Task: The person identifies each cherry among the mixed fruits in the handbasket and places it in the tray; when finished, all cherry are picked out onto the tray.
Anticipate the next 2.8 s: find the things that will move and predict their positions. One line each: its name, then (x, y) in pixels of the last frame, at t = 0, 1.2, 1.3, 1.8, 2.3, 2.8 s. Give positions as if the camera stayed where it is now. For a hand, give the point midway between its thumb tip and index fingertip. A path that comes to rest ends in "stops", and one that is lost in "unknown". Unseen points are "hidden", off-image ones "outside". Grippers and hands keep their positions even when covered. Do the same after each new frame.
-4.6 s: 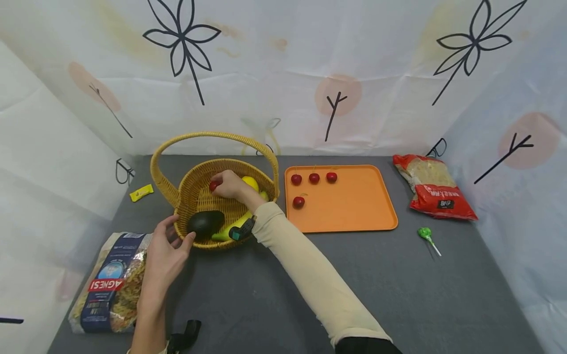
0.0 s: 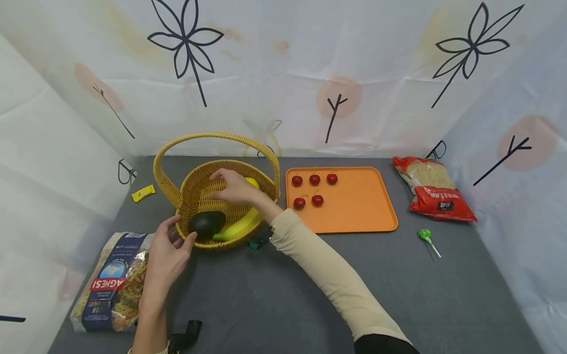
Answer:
red cherry: hidden (216, 195) (221, 197) (266, 209) (316, 201) hidden
right hand: (208, 188) (209, 200) (213, 202) (260, 215) (312, 207) unknown

